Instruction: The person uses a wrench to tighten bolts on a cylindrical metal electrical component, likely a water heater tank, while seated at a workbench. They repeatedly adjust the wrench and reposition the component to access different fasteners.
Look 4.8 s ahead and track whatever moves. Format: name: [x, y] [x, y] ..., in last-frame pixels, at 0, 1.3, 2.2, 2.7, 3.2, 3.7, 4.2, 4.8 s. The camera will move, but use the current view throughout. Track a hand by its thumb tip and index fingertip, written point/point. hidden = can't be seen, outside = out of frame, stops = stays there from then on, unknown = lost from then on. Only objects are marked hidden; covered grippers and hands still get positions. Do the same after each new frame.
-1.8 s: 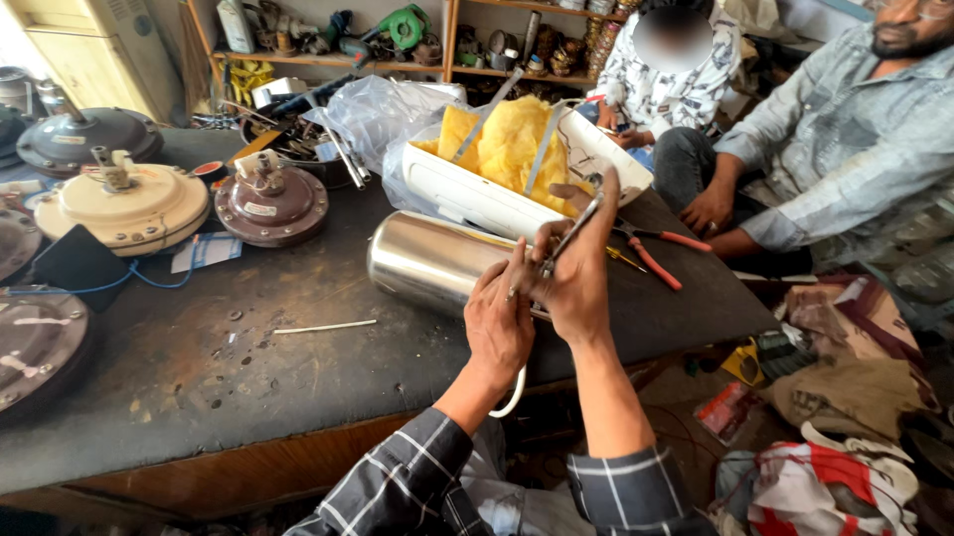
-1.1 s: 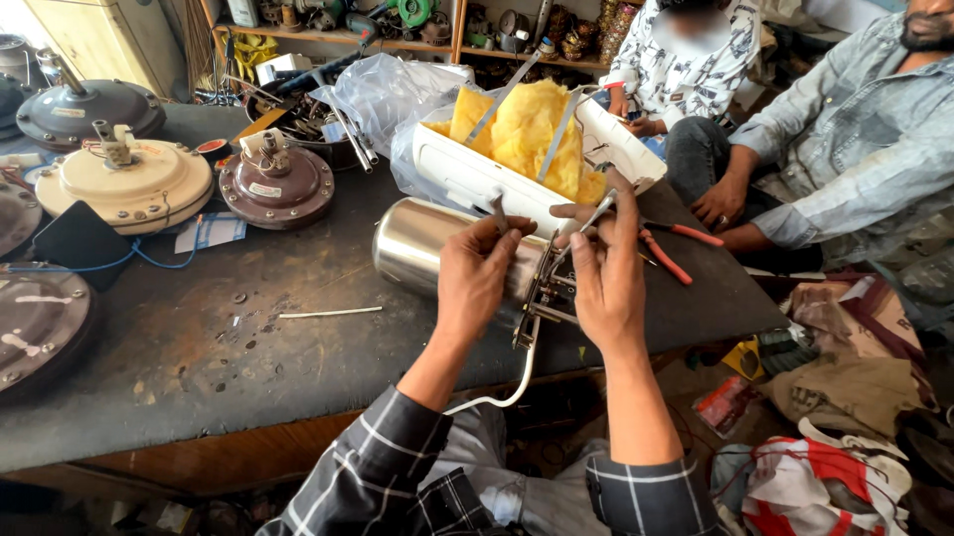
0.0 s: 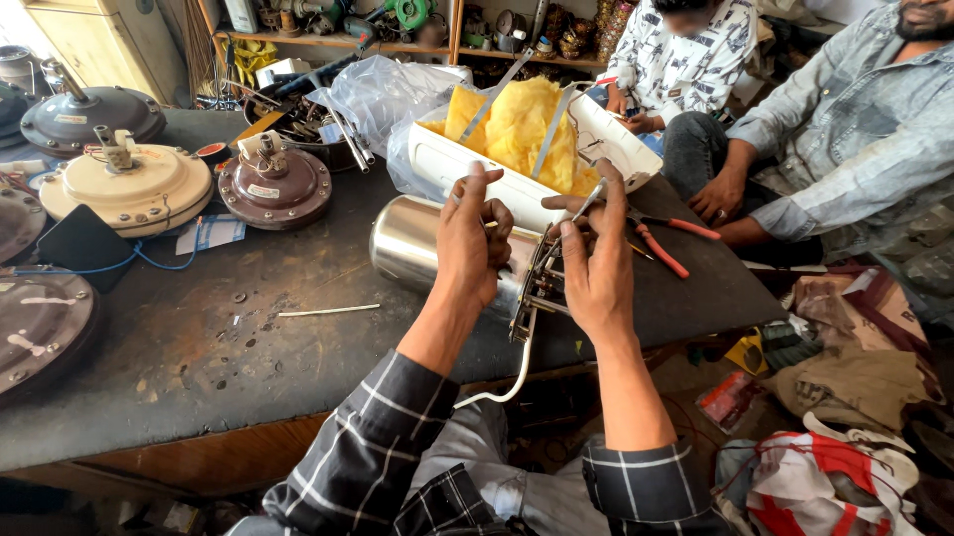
stainless steel water heater tank with flange and white wire: [459, 253] [463, 251] [463, 250] [460, 247] [446, 241] [444, 235] [443, 222] [440, 220]
silver open-ended wrench: [583, 213] [584, 207] [583, 203] [575, 202] [575, 197] [576, 192] [576, 187] [573, 196]
dark steel spanner: [486, 226] [520, 220] hidden hidden hidden hidden hidden hidden
left hand: [475, 170]/[498, 179] [514, 177]/[557, 194] [543, 167]/[562, 156] [529, 171]/[556, 167] [544, 172]/[559, 177] [548, 160]/[567, 163] [547, 178]/[558, 135] [535, 197]/[552, 148]
right hand: [569, 223]/[605, 166] [569, 222]/[611, 162] [569, 215]/[609, 157] [606, 184]/[595, 165] [604, 178]/[583, 177] [601, 172]/[588, 165] [505, 174]/[596, 140] [536, 168]/[583, 167]

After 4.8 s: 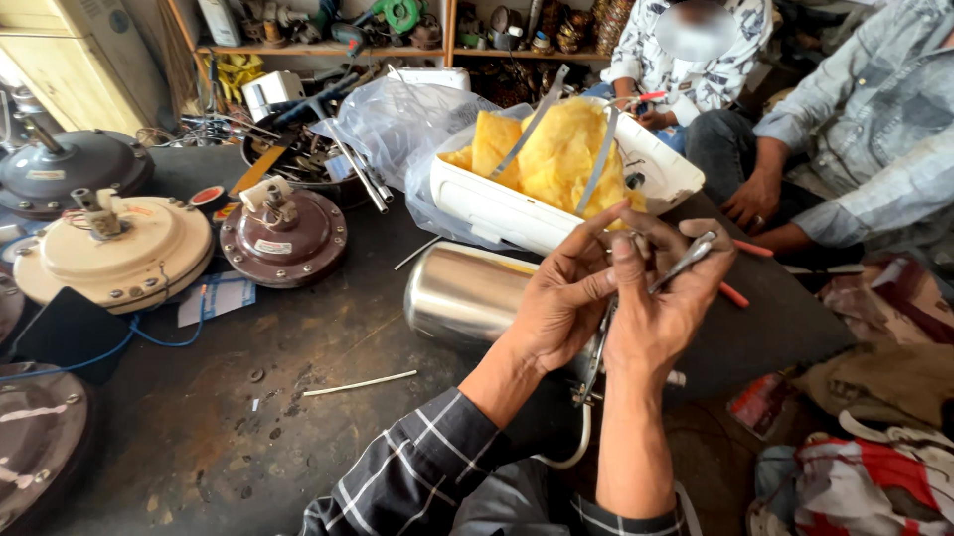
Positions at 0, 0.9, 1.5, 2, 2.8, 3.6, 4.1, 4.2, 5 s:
stainless steel water heater tank with flange and white wire: [498, 302] [504, 317] [505, 311] [508, 315] [516, 315] stops
silver open-ended wrench: [671, 272] [676, 305] [640, 430] [632, 426] [636, 421] [631, 419] [636, 424] [635, 423] [732, 318]
dark steel spanner: hidden [615, 268] [613, 242] [613, 249] [626, 274] [604, 271] [615, 253] [622, 247] [625, 251]
left hand: [619, 273]/[625, 204] [622, 265]/[642, 226] [621, 239]/[638, 207] [624, 249]/[645, 205] [635, 282]/[660, 237] [608, 271]/[632, 240] [625, 251]/[643, 224] [631, 253]/[648, 225] [636, 261]/[650, 227]
right hand: [621, 241]/[677, 234] [660, 298]/[683, 274] [619, 389]/[631, 413] [624, 402]/[631, 416] [626, 399]/[632, 409] [622, 402]/[629, 409] [625, 404]/[632, 408] [625, 404]/[630, 407] [752, 307]/[731, 304]

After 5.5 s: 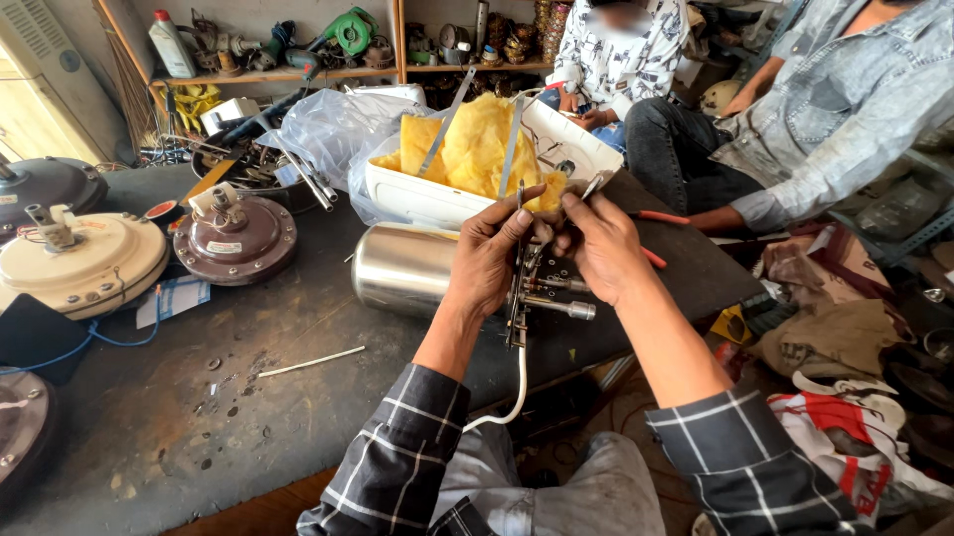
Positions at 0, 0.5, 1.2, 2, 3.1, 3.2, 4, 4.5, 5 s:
silver open-ended wrench: [578, 205] [570, 294] [606, 282] hidden hidden hidden hidden hidden hidden
right hand: [570, 197]/[560, 196] [551, 282]/[537, 279] [608, 268]/[598, 248] [553, 266]/[563, 268] [543, 274]/[562, 270] [541, 267]/[558, 265] [551, 270]/[563, 270] [553, 272]/[566, 263] [545, 263]/[546, 252]

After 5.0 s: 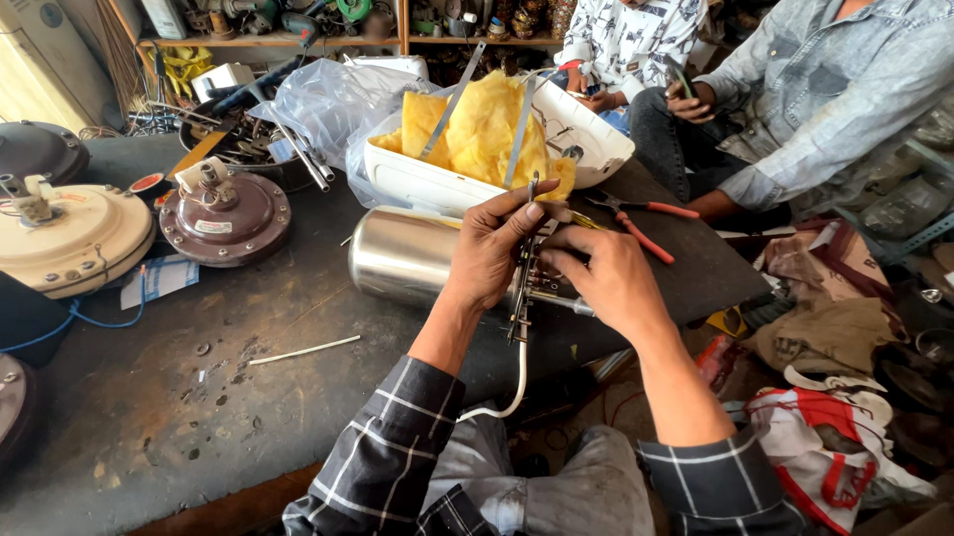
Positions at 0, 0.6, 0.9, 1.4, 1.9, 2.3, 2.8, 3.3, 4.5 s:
stainless steel water heater tank with flange and white wire: [438, 258] [442, 260] [445, 257] [449, 259] [453, 259] [452, 261] [453, 267] [452, 273] [456, 265]
right hand: [548, 257]/[549, 245] [595, 279]/[591, 263] [595, 246]/[594, 237] [538, 261]/[547, 248] [540, 264]/[549, 241] [538, 260]/[547, 249] [537, 269]/[548, 247] [539, 267]/[545, 256] [537, 265]/[550, 225]

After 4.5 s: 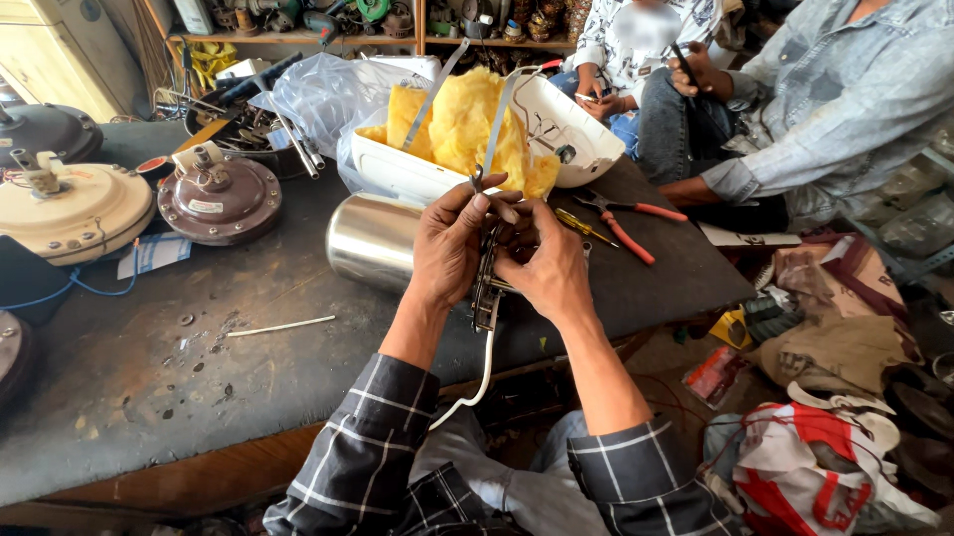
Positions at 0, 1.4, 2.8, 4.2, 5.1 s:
stainless steel water heater tank with flange and white wire: [413, 247] [414, 252] [412, 255] [414, 258] [418, 270]
dark steel spanner: [480, 192] [478, 193] [474, 196] [457, 199] [436, 321]
left hand: [483, 196]/[504, 177] [482, 200]/[503, 181] [479, 202]/[499, 181] [462, 202]/[483, 187] [449, 310]/[452, 284]
right hand: [498, 252]/[512, 214] [496, 255]/[507, 241] [501, 263]/[508, 250] [564, 275]/[552, 262] [564, 274]/[560, 265]

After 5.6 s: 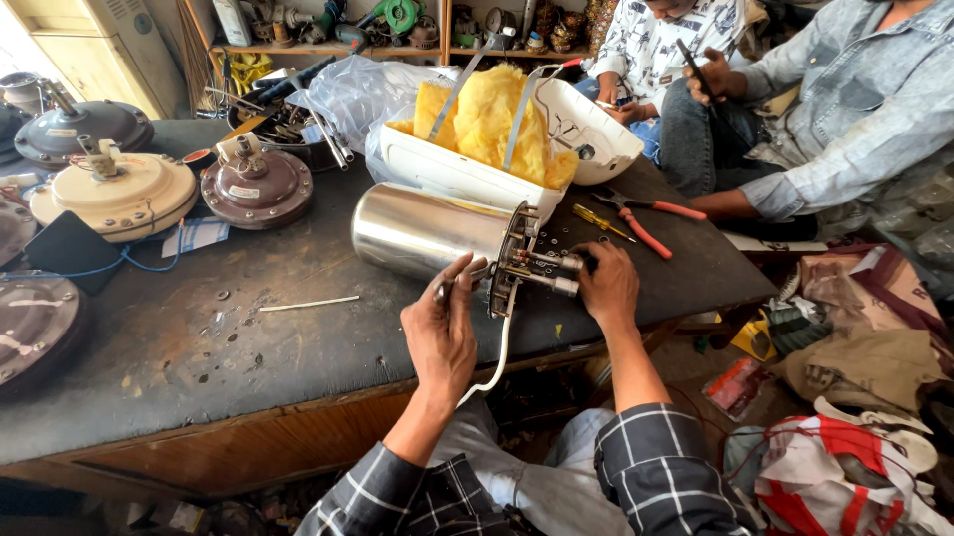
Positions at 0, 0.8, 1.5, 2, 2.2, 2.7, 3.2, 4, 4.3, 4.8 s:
stainless steel water heater tank with flange and white wire: [443, 240] [440, 243] [441, 239] [436, 233] [436, 231] [430, 232] [428, 230] stops
silver open-ended wrench: hidden hidden [603, 261] [645, 240] [623, 222] [554, 230] [520, 222] [535, 211] [537, 211] [529, 217]
dark steel spanner: [453, 286] [466, 258] [487, 218] [492, 212] [494, 209] [498, 204] [500, 202] [505, 191] stops
left hand: [465, 273]/[471, 252] [484, 246]/[481, 253] [503, 223]/[499, 226] [506, 224]/[507, 226] [509, 222]/[516, 204] [514, 218]/[515, 214] [506, 211]/[513, 207] [514, 208]/[524, 193] [514, 204]/[521, 210] [508, 203]/[522, 194]
right hand: [580, 262]/[575, 253] [579, 259]/[577, 251] [602, 288]/[615, 265] [667, 223]/[665, 222] [657, 204]/[659, 197] [558, 214]/[562, 207] [509, 218]/[521, 212] [529, 204]/[537, 196] [534, 202]/[540, 193] [528, 207]/[538, 205]

